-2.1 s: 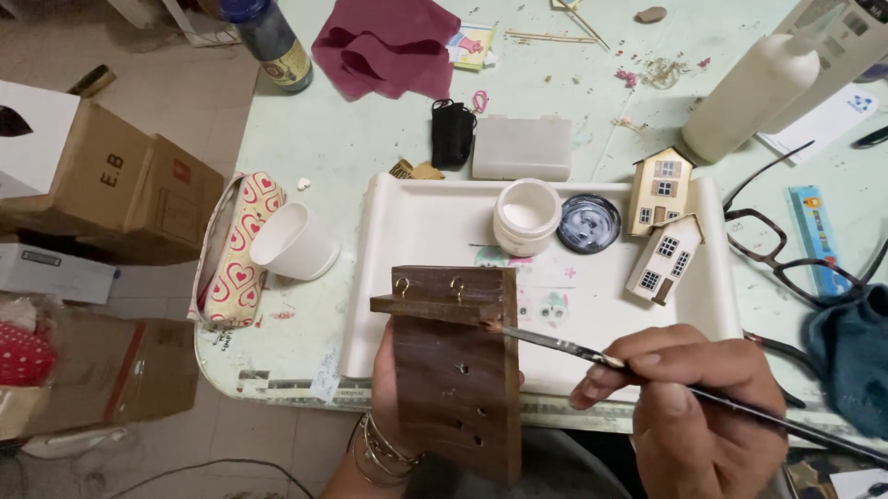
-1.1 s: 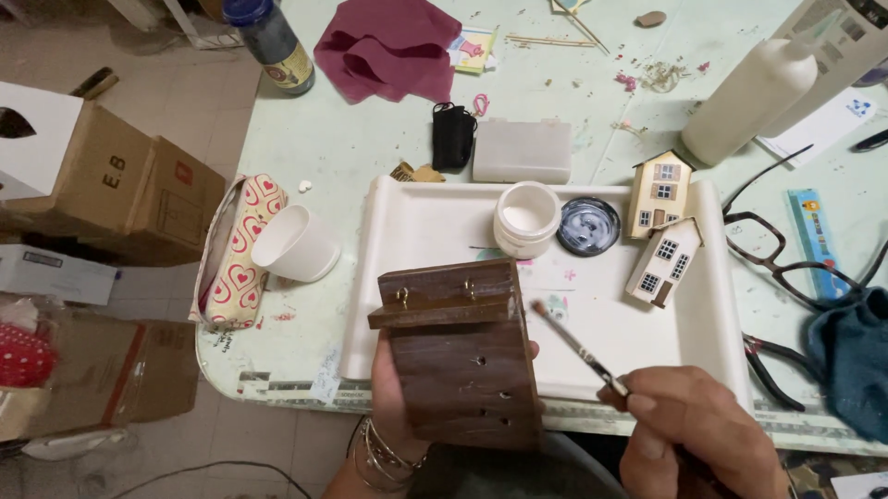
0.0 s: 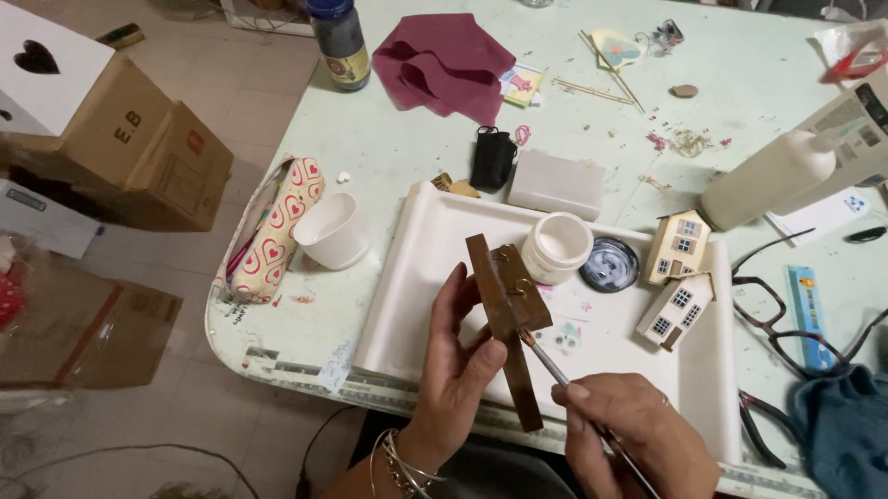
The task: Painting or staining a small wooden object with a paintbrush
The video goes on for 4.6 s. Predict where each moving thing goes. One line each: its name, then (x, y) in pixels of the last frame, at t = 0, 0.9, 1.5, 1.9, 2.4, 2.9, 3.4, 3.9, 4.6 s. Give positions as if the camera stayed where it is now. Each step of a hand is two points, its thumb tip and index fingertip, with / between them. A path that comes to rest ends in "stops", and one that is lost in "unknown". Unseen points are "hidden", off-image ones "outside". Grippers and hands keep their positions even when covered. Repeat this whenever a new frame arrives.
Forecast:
dark wooden key holder with hooks: (508, 322) (516, 330) (506, 316) (497, 314) (494, 316) (485, 309) (487, 307) (488, 303) (481, 299)
thin black-handled paintbrush: (610, 437) (624, 463) (613, 470) (594, 495) outside (609, 487) (613, 477) (577, 472) (631, 469)
left hand: (494, 344)/(464, 268) (508, 392)/(481, 288) (515, 404)/(445, 275) (509, 431)/(426, 297) (513, 427)/(427, 298) (527, 412)/(427, 288) (529, 400)/(428, 291) (535, 394)/(426, 307) (496, 366)/(430, 276)
right hand: (571, 410)/(567, 395) (593, 434)/(594, 432) (574, 443)/(573, 440) (559, 471)/(561, 474) (552, 459)/(544, 482) (576, 454)/(574, 467) (575, 436)/(571, 447) (526, 426)/(540, 426) (590, 445)/(600, 444)

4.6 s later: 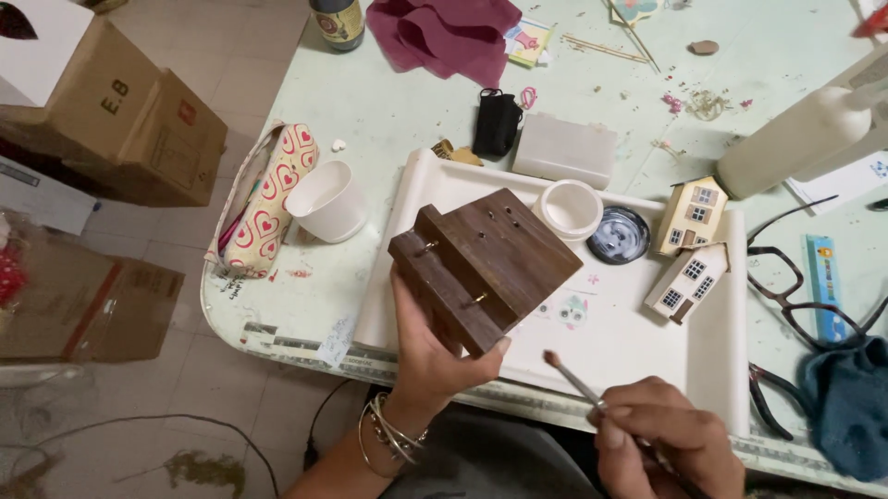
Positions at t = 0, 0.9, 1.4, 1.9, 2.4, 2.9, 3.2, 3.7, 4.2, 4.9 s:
dark wooden key holder with hooks: (486, 269) (459, 295) (453, 313) (458, 339) (459, 345) (460, 353) (461, 354) (461, 359) stops
thin black-handled paintbrush: (645, 446) (728, 250) (680, 260) (709, 324) (711, 352) (729, 346) (729, 372) (748, 339) (756, 354) (757, 355)
left hand: (502, 340)/(431, 245) (437, 313)/(420, 262) (405, 271)/(451, 269) (430, 287)/(456, 283) (437, 278)/(485, 292) (440, 283)/(473, 296) (442, 283)/(484, 299) (445, 283)/(494, 292) (439, 291)/(487, 290) (443, 292)/(493, 297)
right hand: (601, 421)/(612, 420) (597, 218)/(596, 212) (588, 200)/(584, 189) (666, 315)/(657, 304) (629, 345)/(615, 347) (646, 321)/(639, 309) (636, 365)/(618, 366) (669, 317)/(658, 306) (670, 330)/(652, 321) (629, 314)/(620, 303)

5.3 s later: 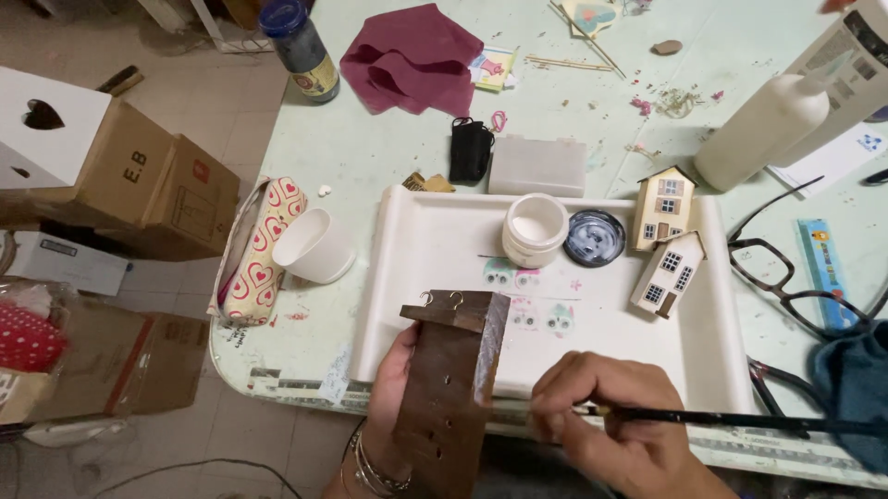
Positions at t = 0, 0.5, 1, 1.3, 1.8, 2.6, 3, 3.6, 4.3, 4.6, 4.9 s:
dark wooden key holder with hooks: (450, 391) (450, 386) (442, 390) (430, 384) (433, 378) (437, 362) (437, 357) (440, 352) (434, 343) (429, 326) (430, 319)
thin black-handled paintbrush: (694, 417) (685, 446) (719, 309) (712, 242) (662, 213) (656, 349) (655, 360) (635, 383) (627, 421) (620, 424) (590, 446)
left hand: (423, 322)/(465, 327) (424, 321)/(467, 326) (414, 324)/(454, 329) (405, 320)/(440, 326) (408, 316)/(442, 319) (410, 311)/(440, 317) (408, 308)/(459, 308) (412, 305)/(447, 305) (405, 303)/(442, 303) (399, 294)/(433, 292) (400, 291)/(437, 293)
right hand: (551, 410)/(545, 413) (548, 423)/(546, 431) (599, 266)/(609, 259) (571, 226)/(568, 228) (551, 214)/(551, 211) (590, 340)/(574, 332) (586, 358)/(570, 352) (566, 372)/(554, 359) (552, 399)/(541, 389) (559, 422)/(550, 412) (531, 432)/(526, 431)

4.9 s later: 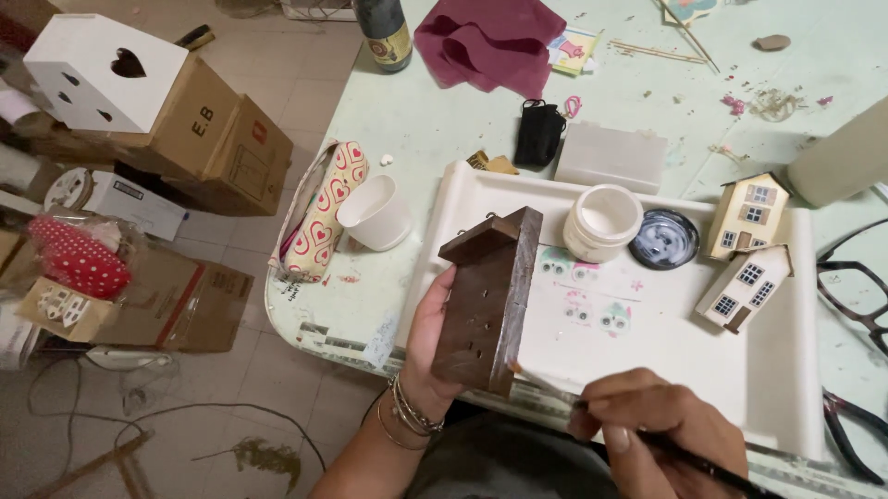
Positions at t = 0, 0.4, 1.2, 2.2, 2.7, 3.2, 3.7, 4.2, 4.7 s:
dark wooden key holder with hooks: (487, 299) (488, 293) (491, 296) (487, 292) (493, 323) (501, 350) stops
thin black-handled paintbrush: (673, 448) (676, 458) (715, 394) (690, 463) (723, 430) (758, 372) (764, 373) (767, 380) (751, 452)
left hand: (460, 267)/(498, 274) (461, 265)/(501, 269) (464, 267)/(505, 272) (462, 265)/(502, 267) (470, 271)/(517, 280) (476, 284)/(519, 290) (483, 285)/(527, 296) (485, 281)/(550, 283) (481, 283)/(530, 289)
right hand: (608, 424)/(599, 422) (616, 431)/(605, 431) (642, 382)/(625, 367) (619, 432)/(608, 434) (642, 413)/(626, 404) (688, 347)/(682, 334) (698, 346)/(693, 332) (700, 354)/(691, 342) (650, 435)/(633, 432)

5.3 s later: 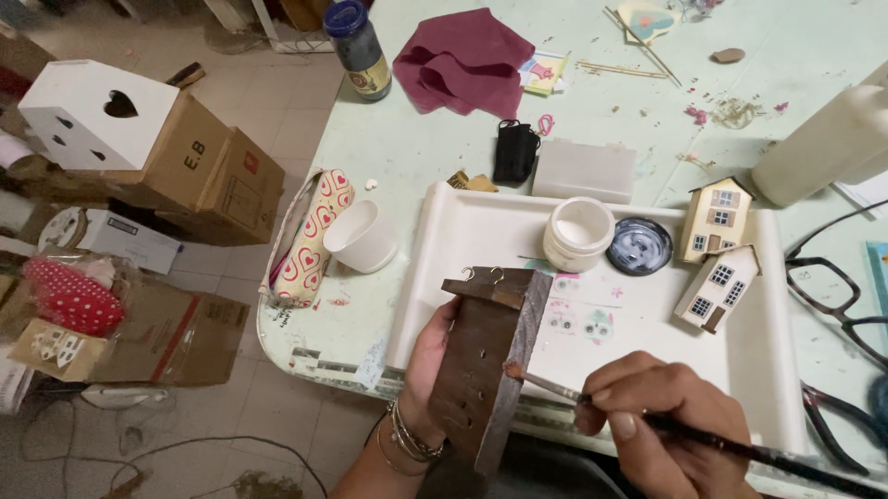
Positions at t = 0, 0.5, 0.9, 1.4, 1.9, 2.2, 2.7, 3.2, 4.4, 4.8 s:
dark wooden key holder with hooks: (490, 363) (489, 363) (489, 368) (491, 371) (489, 368) (495, 371) (493, 375) (491, 376) (491, 332) (460, 321)
thin black-handled paintbrush: (701, 437) (715, 406) (724, 380) (745, 347) (731, 417) (718, 400) (709, 410) (723, 405) (696, 247) (603, 367)
left hand: (461, 297)/(519, 313) (464, 298)/(514, 306) (461, 302)/(525, 309) (472, 302)/(515, 309) (468, 301)/(520, 304) (471, 304)/(519, 308) (473, 303)/(512, 314) (466, 302)/(524, 302) (417, 296)/(481, 292) (390, 310)/(457, 276)
right hand: (623, 415)/(609, 409) (642, 387)/(628, 377) (655, 366)/(641, 357) (682, 326)/(677, 320) (653, 394)/(638, 387) (644, 371)/(634, 358) (623, 375)/(613, 362) (638, 366)/(629, 356) (601, 225)/(597, 218) (538, 395)/(581, 295)

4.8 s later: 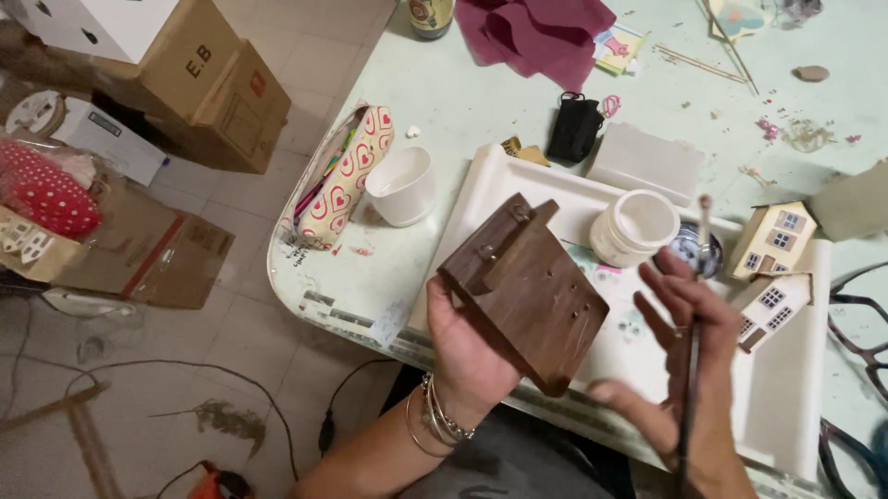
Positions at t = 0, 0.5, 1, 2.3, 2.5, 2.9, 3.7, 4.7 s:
dark wooden key holder with hooks: (522, 292) (557, 305) (559, 289) (561, 282) (561, 286) (580, 277) stops
thin black-handled paintbrush: (691, 367) (728, 332) (750, 339) (658, 450) (732, 426) (637, 452) (647, 445) (624, 466)
left hand: (448, 268)/(525, 244) (440, 266)/(513, 241) (475, 279)/(535, 253) (465, 276)/(508, 253) (471, 279)/(507, 252) (531, 326)/(517, 269) (495, 277)/(538, 256) (493, 272)/(535, 250)
right hand: (607, 384)/(676, 289) (631, 378)/(685, 246) (664, 329)/(727, 271) (619, 418)/(620, 405) (685, 385)/(688, 374) (602, 427)/(597, 411) (611, 428)/(611, 420) (572, 420)/(572, 424)

